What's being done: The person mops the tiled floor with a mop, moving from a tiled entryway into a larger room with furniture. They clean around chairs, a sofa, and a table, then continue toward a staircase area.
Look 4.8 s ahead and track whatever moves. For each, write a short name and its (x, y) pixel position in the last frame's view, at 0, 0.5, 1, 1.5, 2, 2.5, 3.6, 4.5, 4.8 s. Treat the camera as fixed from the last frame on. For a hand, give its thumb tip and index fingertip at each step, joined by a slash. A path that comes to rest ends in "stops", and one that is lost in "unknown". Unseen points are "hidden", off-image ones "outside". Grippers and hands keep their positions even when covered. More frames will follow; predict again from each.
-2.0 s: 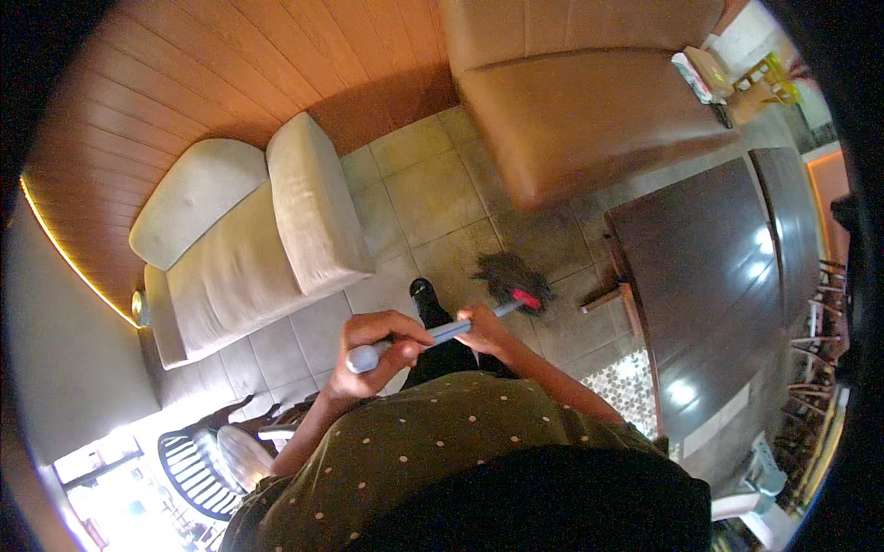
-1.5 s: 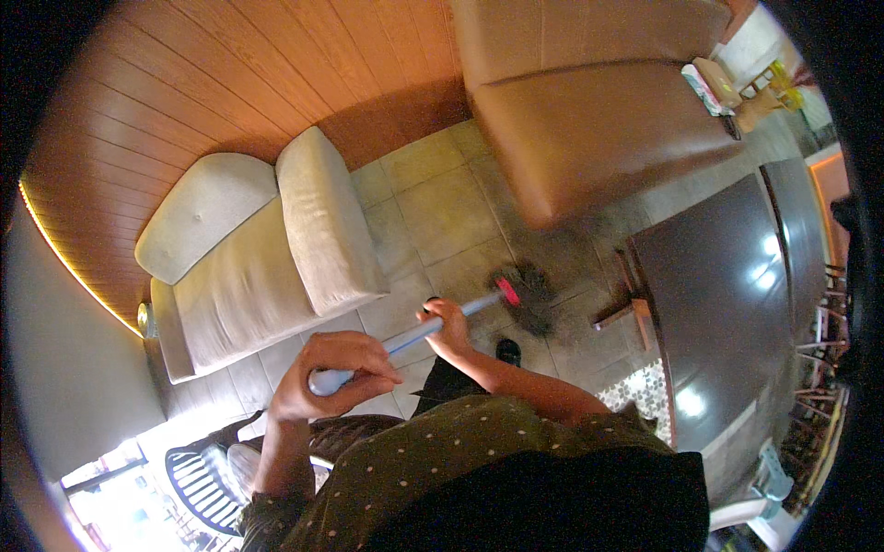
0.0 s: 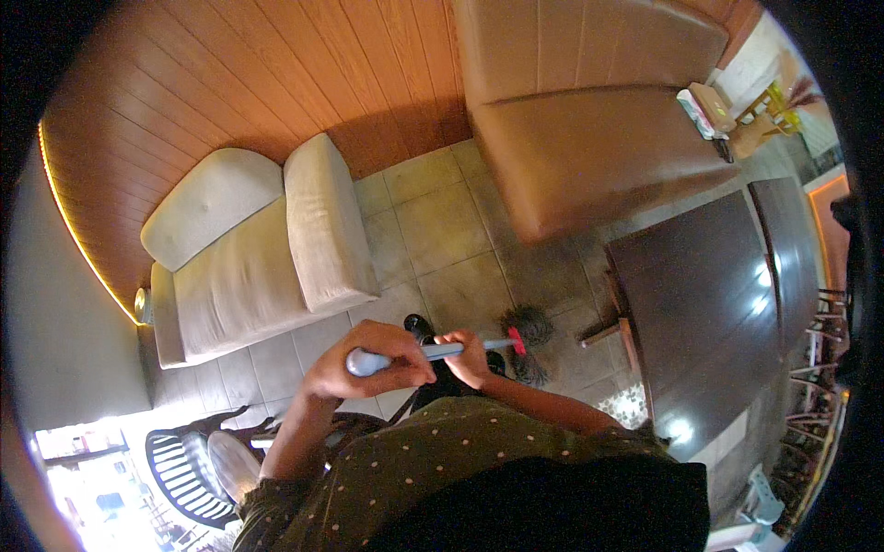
string mop with grey-blue handle and pink collar: (493, 344) (386, 200) (406, 245) (427, 247) (336, 154) (341, 161) (357, 324) (421, 339) (471, 340)
left hand: (424, 382)/(426, 377) (342, 262)/(337, 259) (295, 265)/(302, 256) (331, 225)/(341, 219) (277, 188)/(276, 185) (265, 180)/(265, 181) (313, 421)/(314, 415) (368, 419)/(367, 403) (409, 427)/(414, 415)
right hand: (436, 343)/(444, 342) (365, 241)/(375, 237) (393, 292)/(399, 285) (420, 258)/(428, 267) (327, 216)/(332, 208) (337, 228)/(336, 224) (366, 358)/(357, 354) (421, 366)/(424, 351) (459, 362)/(465, 351)

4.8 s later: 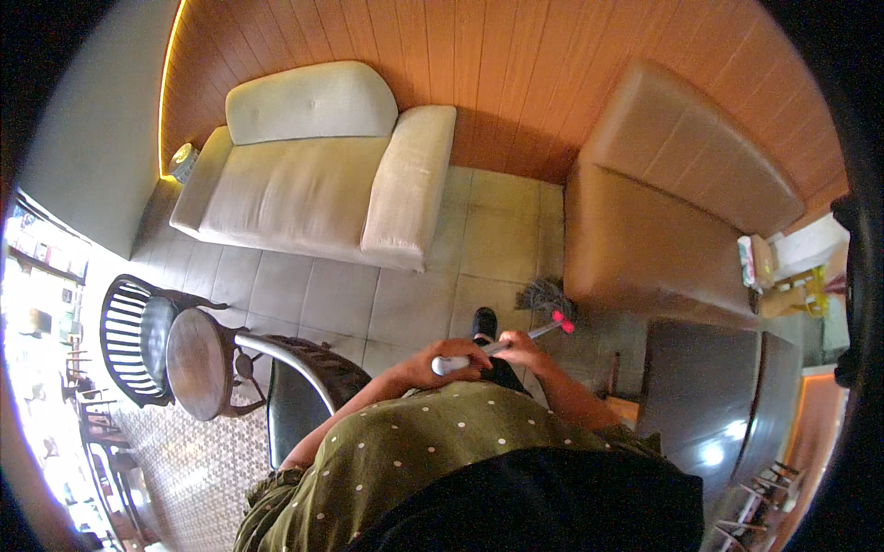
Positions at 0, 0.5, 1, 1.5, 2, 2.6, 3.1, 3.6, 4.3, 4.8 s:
string mop with grey-blue handle and pink collar: (535, 334) (418, 333) (459, 380) (569, 417) (534, 440) (454, 454) (549, 448) (582, 459) (522, 440) (552, 488)
left hand: (477, 376)/(487, 366) (373, 437)/(374, 425) (426, 469)/(421, 454) (533, 484)/(540, 473) (482, 529)/(483, 523) (472, 547)/(467, 542) (509, 521)/(503, 520) (484, 551)/(483, 537) (487, 532)/(477, 524) (507, 546)/(508, 538)
right hand: (492, 356)/(501, 349) (377, 375)/(375, 368) (405, 409)/(412, 397) (522, 417)/(531, 412) (480, 440)/(480, 433) (413, 466)/(415, 457) (485, 452)/(497, 445) (514, 462)/(521, 449) (468, 449)/(474, 441) (489, 480)/(501, 473)

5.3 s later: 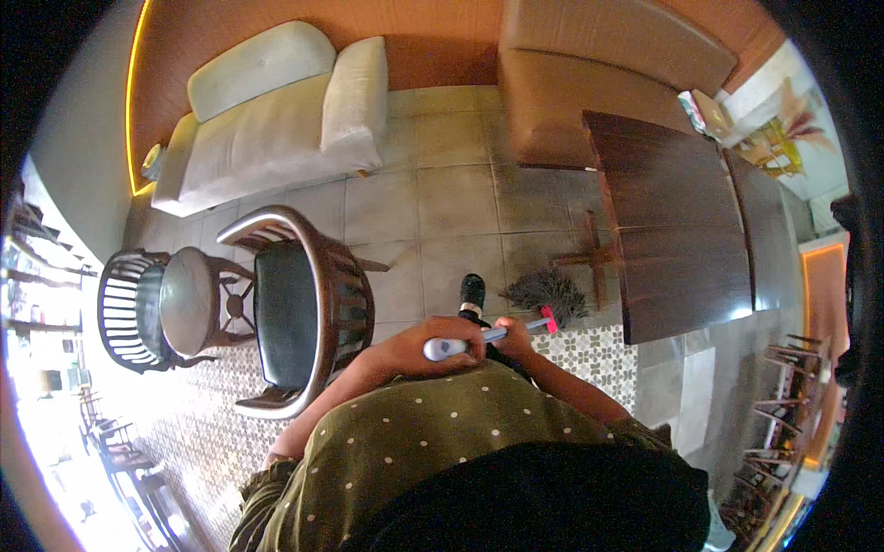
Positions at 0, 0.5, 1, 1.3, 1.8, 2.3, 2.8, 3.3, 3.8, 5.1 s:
string mop with grey-blue handle and pink collar: (529, 326) (418, 322) (493, 400) (558, 436) (582, 456) (454, 446) (450, 463) (560, 475) (468, 491) outside
left hand: (475, 365)/(478, 355) (391, 433)/(386, 425) (455, 500)/(445, 498) (515, 512)/(511, 509) (528, 508)/(530, 500) outside outside (495, 538)/(495, 532) outside outside
right hand: (486, 335)/(498, 333) (379, 347)/(391, 339) (446, 413)/(445, 404) (512, 433)/(514, 427) (534, 443)/(545, 435) (406, 450)/(404, 443) (407, 469)/(408, 459) (518, 464)/(526, 456) (424, 470)/(424, 464) outside

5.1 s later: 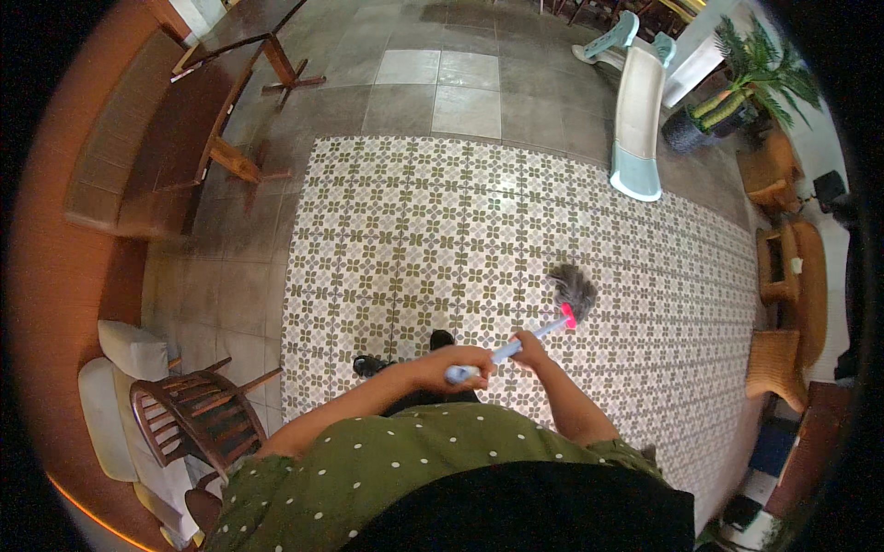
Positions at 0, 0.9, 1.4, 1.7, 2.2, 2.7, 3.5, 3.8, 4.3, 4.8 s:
string mop with grey-blue handle and pink collar: (539, 334) (282, 413) (262, 440) (392, 477) (503, 495) (435, 515) (295, 543) outside outside outside
left hand: (485, 387)/(485, 377) (207, 502)/(210, 493) (200, 517)/(207, 518) (304, 523)/(310, 518) (445, 539)/(445, 531) outside outside outside outside outside
right hand: (504, 354)/(512, 342) (282, 422)/(274, 415) (253, 457)/(253, 442) (359, 467)/(368, 452) (474, 478)/(487, 459) (414, 493)/(411, 486) (283, 546)/(284, 535) (340, 547)/(345, 537) (460, 538)/(471, 528) outside/(334, 550)

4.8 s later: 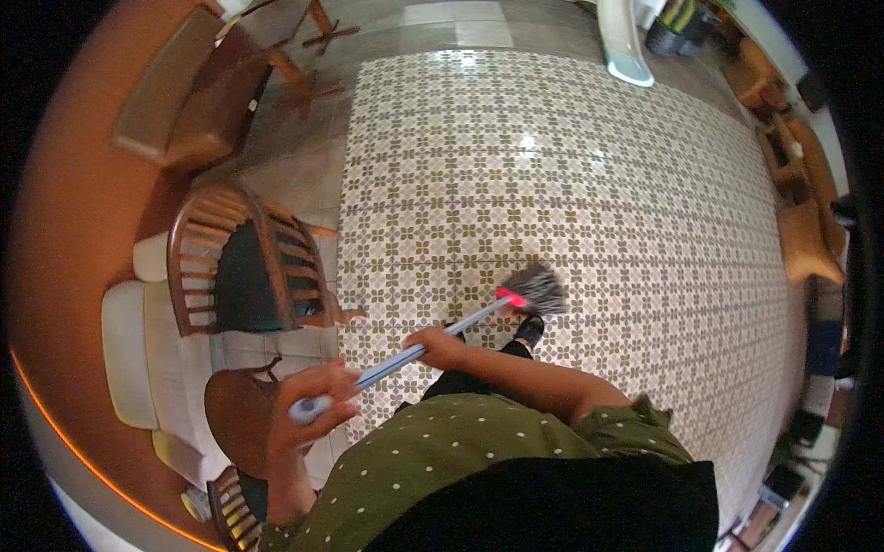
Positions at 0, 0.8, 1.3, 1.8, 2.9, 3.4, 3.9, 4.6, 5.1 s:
string mop with grey-blue handle and pink collar: (459, 326) (445, 388) (625, 429) (579, 449) (415, 539) (576, 536) (615, 529) outside outside
left hand: (361, 408)/(352, 399) (380, 508)/(375, 497) (591, 493)/(593, 485) (520, 535)/(519, 525) outside outside outside outside outside
right hand: (421, 358)/(410, 351) (390, 419)/(396, 402) (582, 429)/(586, 419) (533, 443)/(538, 437) (378, 533)/(381, 522) (535, 521)/(539, 515) (586, 517)/(590, 508) outside outside

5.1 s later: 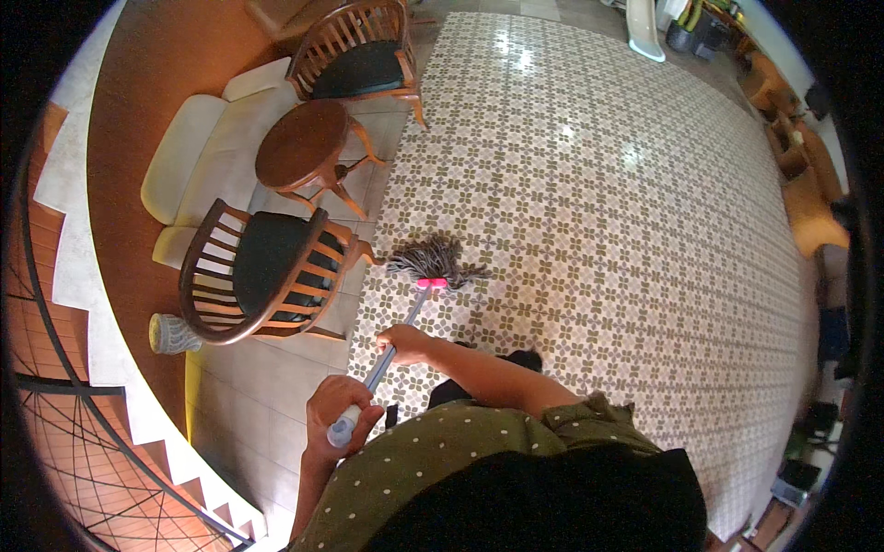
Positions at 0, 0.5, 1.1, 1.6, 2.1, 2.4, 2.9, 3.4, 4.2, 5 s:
string mop with grey-blue handle and pink collar: (410, 320) (567, 400) (624, 433) (421, 468) (316, 478) (378, 509) outside outside outside outside
left hand: (376, 403)/(361, 406) (504, 455)/(491, 447) (568, 496)/(587, 477) (346, 547)/(340, 545) (284, 549)/(283, 547) outside outside outside outside outside
right hand: (388, 359)/(381, 350) (503, 405)/(508, 397) (586, 432)/(591, 429) (388, 463)/(389, 460) (316, 479)/(312, 470) (350, 497)/(353, 489) (524, 530)/(531, 523) (519, 537)/(522, 530) (303, 543)/(293, 536) outside

